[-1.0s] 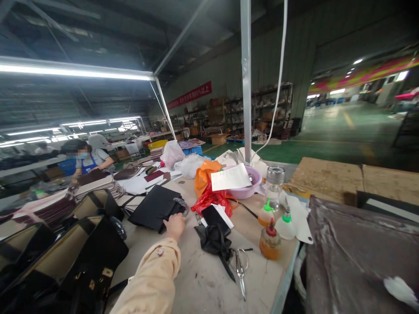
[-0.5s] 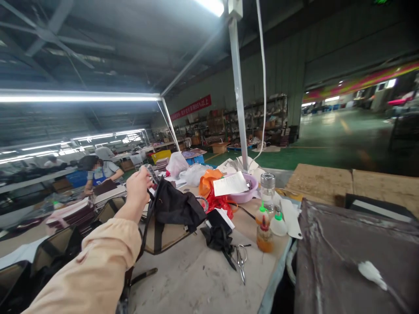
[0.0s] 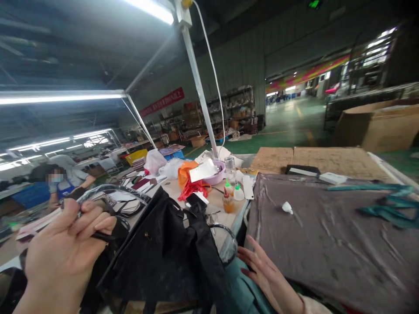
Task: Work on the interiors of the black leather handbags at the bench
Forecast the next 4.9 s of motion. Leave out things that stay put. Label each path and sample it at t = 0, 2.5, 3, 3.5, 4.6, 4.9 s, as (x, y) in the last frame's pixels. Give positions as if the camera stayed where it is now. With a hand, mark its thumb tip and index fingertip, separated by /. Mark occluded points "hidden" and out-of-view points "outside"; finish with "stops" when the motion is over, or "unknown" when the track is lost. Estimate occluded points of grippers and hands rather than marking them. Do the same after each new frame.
black leather handbag: (167, 260) (154, 263) (183, 249) (185, 253) (168, 275) (172, 262)
left hand: (79, 203)/(87, 214) (130, 226)/(131, 224) (145, 267)/(146, 256) (161, 257)/(164, 248) (146, 283)/(155, 275) (139, 283)/(151, 260)
right hand: (260, 253)/(251, 238) (172, 290)/(163, 289) unknown

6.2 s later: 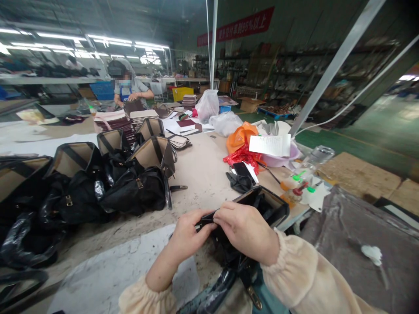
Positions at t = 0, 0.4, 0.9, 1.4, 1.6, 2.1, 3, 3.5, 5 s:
left hand: (213, 224)/(217, 213) (213, 221)/(215, 211) (211, 222)/(216, 212) (212, 223)/(214, 214) (212, 222)/(214, 213) (211, 220)/(215, 213) (210, 219)/(213, 213) (210, 218)/(212, 213) (214, 215)/(216, 211)
right hand: (220, 219)/(218, 226) (220, 214)/(221, 222) (217, 222)/(213, 221) (219, 218)/(220, 225) (219, 217)/(220, 225) (219, 215)/(221, 221) (228, 216)/(233, 221) (228, 210)/(233, 216) (224, 216)/(217, 214)

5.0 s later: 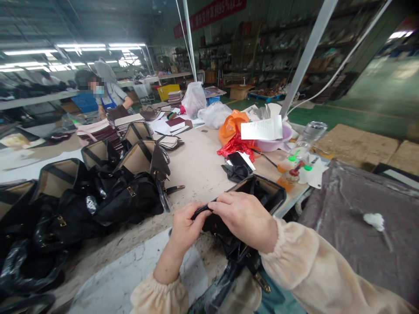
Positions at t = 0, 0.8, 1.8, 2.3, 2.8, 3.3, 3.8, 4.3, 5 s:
right hand: (217, 211)/(211, 210) (215, 212)/(210, 210) (212, 209)/(214, 214) (214, 209)/(215, 212) (211, 215)/(210, 215) (211, 213)/(211, 215) (214, 212)/(213, 216) (218, 220)/(217, 213) (218, 205)/(224, 211)

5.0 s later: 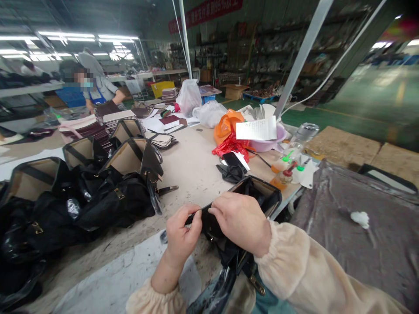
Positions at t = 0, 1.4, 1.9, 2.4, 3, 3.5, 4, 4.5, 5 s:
left hand: (199, 214)/(203, 213) (203, 212)/(204, 213) (205, 212)/(204, 215) (204, 208)/(202, 211) (206, 211)/(203, 209) (203, 208)/(203, 206) (202, 205)/(202, 213) (206, 206)/(201, 210) (208, 206)/(199, 212)
right hand: (213, 208)/(218, 214) (218, 208)/(223, 213) (222, 202)/(227, 207) (221, 198)/(225, 199) stops

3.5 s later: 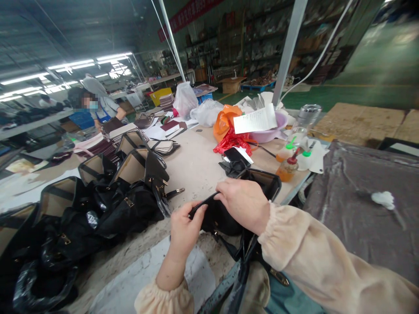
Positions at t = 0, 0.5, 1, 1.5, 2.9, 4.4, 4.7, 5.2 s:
left hand: (203, 207)/(204, 205) (201, 204)/(203, 211) (206, 204)/(202, 209) (208, 204)/(201, 211) (214, 196)/(213, 198) (216, 196)/(211, 202) (225, 187)/(223, 189) (226, 186)/(225, 190)
right hand: (218, 194)/(223, 197) (218, 194)/(222, 197) (219, 193)/(220, 196) (220, 193)/(221, 196) (233, 185)/(234, 185) (233, 184)/(235, 186) (237, 183)/(238, 183) (242, 179)/(242, 181)

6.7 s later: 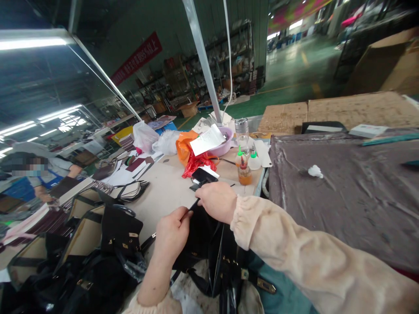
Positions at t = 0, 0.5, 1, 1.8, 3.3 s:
left hand: (190, 213)/(190, 220) (190, 213)/(189, 219) (193, 205)/(195, 207) (195, 206)/(196, 204) (197, 204)/(197, 208)
right hand: (200, 201)/(202, 202) (199, 200)/(203, 202) (204, 197)/(205, 197) (203, 195)/(205, 196) (204, 194)/(206, 194)

